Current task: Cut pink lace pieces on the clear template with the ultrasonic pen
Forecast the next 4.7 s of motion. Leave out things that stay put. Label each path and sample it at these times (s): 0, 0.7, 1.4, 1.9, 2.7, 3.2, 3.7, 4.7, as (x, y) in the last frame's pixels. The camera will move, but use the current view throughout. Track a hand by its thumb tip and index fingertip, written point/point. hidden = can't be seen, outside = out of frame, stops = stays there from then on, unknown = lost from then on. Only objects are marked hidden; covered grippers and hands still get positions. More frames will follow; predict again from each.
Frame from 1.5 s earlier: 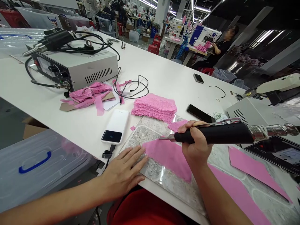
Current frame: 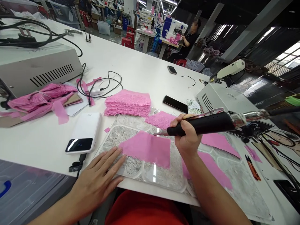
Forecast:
black ultrasonic cutting pen: (206, 124) (217, 128) (245, 145) (244, 144) (252, 146) (247, 149) (257, 148) outside
left hand: (120, 173)/(127, 158) (120, 172)/(129, 157) (141, 183)/(153, 170) (167, 194)/(171, 174) (167, 194)/(172, 175) (169, 195)/(173, 175) (168, 192)/(175, 176) (191, 171)/(194, 158)
right hand: (182, 121)/(184, 120) (189, 125)/(193, 125) (213, 140)/(215, 137) (212, 138)/(214, 135) (216, 140)/(218, 137) (214, 146)/(215, 142) (222, 144)/(223, 140) (264, 136)/(265, 134)

